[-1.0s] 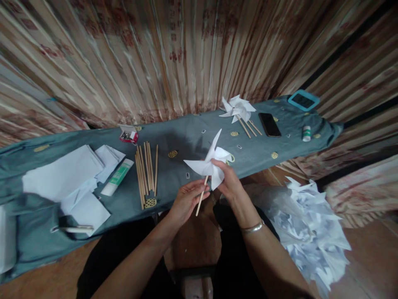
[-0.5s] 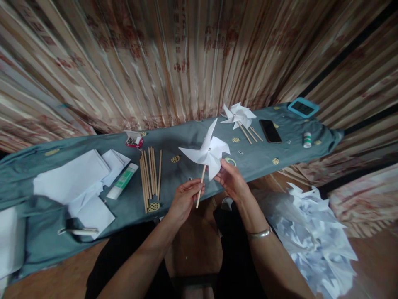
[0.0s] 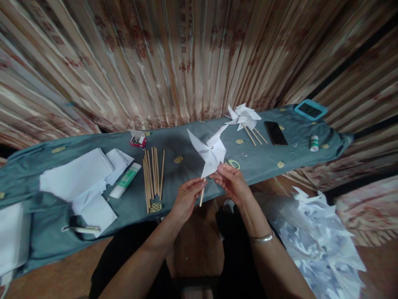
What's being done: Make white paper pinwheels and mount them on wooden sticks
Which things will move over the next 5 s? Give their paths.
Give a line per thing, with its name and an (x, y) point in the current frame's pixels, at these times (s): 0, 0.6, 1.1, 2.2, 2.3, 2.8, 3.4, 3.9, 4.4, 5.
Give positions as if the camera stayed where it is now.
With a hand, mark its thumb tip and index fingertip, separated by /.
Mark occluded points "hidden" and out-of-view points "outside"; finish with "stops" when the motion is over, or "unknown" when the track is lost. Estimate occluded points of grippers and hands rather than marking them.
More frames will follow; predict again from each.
white paper pinwheel on a wooden stick: (210, 150) (214, 154) (212, 153) (213, 153) (213, 154) (214, 155) (218, 158) (215, 157) (214, 156) (220, 162)
left hand: (209, 183)/(205, 180) (210, 187)/(207, 184) (209, 186)/(205, 182) (210, 187)/(206, 183) (210, 186)/(207, 183) (208, 188)/(205, 184) (211, 190)/(207, 186) (210, 189)/(206, 185) (207, 189)/(204, 185) (208, 192)/(206, 188)
right hand: (217, 168)/(216, 170) (234, 156)/(232, 155) (225, 163)/(225, 163) (218, 164)/(221, 169) (215, 165)/(218, 172) (247, 157)/(243, 161) (234, 158)/(232, 160) (229, 158)/(229, 161) (245, 152)/(239, 161) (240, 155)/(240, 156)

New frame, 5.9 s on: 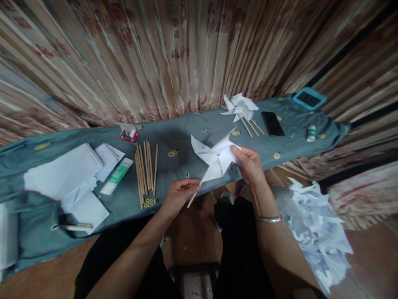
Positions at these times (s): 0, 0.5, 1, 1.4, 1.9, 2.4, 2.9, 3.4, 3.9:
white paper pinwheel on a wooden stick: (216, 157) (209, 147) (203, 141) (203, 141) (204, 146) (216, 155) stops
left hand: (203, 187)/(200, 183) (199, 180)/(196, 176) (198, 176)/(195, 172) (198, 176)/(196, 172) (197, 181)/(195, 177) (201, 188)/(199, 183) (204, 190)/(202, 186) stops
right hand: (232, 147)/(229, 152) (227, 149)/(226, 156) (209, 159)/(210, 167) (198, 163)/(200, 172) (235, 144)/(230, 148) (234, 146)/(227, 147) (233, 148)/(230, 153) stops

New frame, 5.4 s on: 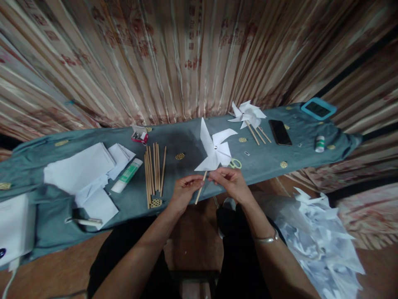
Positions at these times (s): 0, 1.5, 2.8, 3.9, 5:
white paper pinwheel on a wooden stick: (215, 149) (222, 153) (212, 147) (217, 149) (216, 146)
right hand: (210, 173)/(212, 182) (229, 162)/(231, 162) (224, 159)/(224, 168) (233, 159)/(233, 159) (216, 166)/(217, 167)

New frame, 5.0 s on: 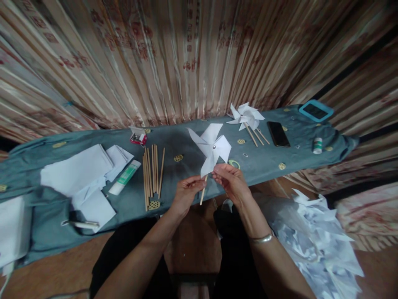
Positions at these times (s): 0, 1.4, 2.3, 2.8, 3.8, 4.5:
white paper pinwheel on a wooden stick: (213, 149) (234, 106) (230, 117) (229, 122) stops
left hand: (209, 183)/(206, 179) (207, 183)/(207, 183) (194, 192)/(195, 194) (174, 188)/(180, 200) unknown
right hand: (214, 168)/(215, 168) (238, 127)/(238, 129) unknown

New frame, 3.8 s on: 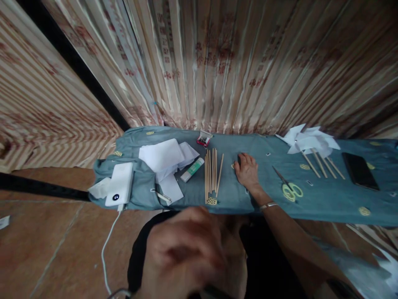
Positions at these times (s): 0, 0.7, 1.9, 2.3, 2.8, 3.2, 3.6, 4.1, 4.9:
white paper square: (165, 154) (165, 154) (168, 157) (189, 139) (245, 180) (250, 186) (249, 184) (245, 182) (239, 181)
right hand: (236, 162)/(238, 155) (235, 163)/(237, 156) (235, 162)/(238, 155) (236, 162)/(238, 155) (277, 191)/(268, 176) (269, 204)/(263, 201) (265, 190)/(260, 189) (253, 177)/(248, 178) (251, 176)/(247, 176)

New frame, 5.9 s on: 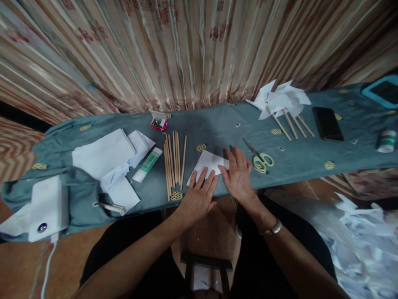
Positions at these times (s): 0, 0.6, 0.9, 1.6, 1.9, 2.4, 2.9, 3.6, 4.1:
white paper square: (209, 165) (210, 167) (211, 166) (224, 174) (228, 169) (232, 174) (238, 170) (222, 182) (218, 172)
left hand: (215, 202)/(219, 179) (194, 209)/(201, 192) (199, 210)/(205, 190) (213, 192)/(211, 169) (214, 175)/(218, 156) (212, 170)/(223, 156) (219, 180)/(231, 173) (203, 186)/(210, 183) (209, 186)/(211, 186)
right hand: (221, 164)/(226, 150) (241, 162)/(236, 151) (231, 160)/(227, 155) (233, 171)/(234, 167) (235, 169)/(237, 165) (243, 164)/(237, 174) (245, 158)/(242, 161) (242, 191)/(229, 177) (233, 182)/(228, 181)

